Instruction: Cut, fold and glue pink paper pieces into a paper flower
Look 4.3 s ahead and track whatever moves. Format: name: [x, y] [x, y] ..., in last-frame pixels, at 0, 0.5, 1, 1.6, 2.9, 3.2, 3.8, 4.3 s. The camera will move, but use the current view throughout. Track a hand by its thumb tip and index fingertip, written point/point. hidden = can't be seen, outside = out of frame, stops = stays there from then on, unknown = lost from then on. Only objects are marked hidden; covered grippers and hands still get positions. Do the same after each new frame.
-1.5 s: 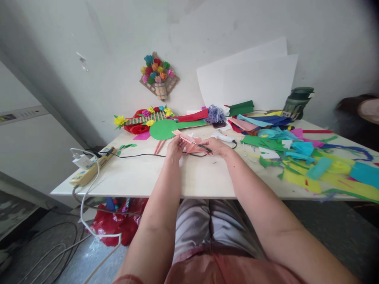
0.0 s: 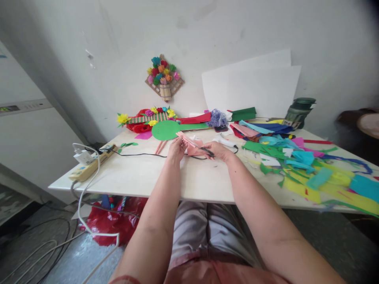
right hand: [197, 153]/[202, 155] [197, 151]/[199, 155] [197, 151]/[197, 154] [197, 151]/[198, 154] [196, 151]/[197, 153] [197, 151]/[197, 153] [196, 150]/[199, 143] [196, 151]/[197, 153]

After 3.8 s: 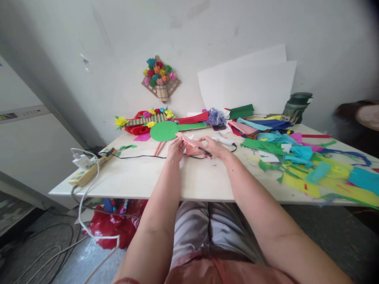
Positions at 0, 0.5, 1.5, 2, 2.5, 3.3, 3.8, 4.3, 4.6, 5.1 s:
right hand: [194, 150]/[198, 143] [194, 150]/[196, 153] [195, 149]/[196, 152] [195, 149]/[196, 152] [194, 149]/[199, 153] stops

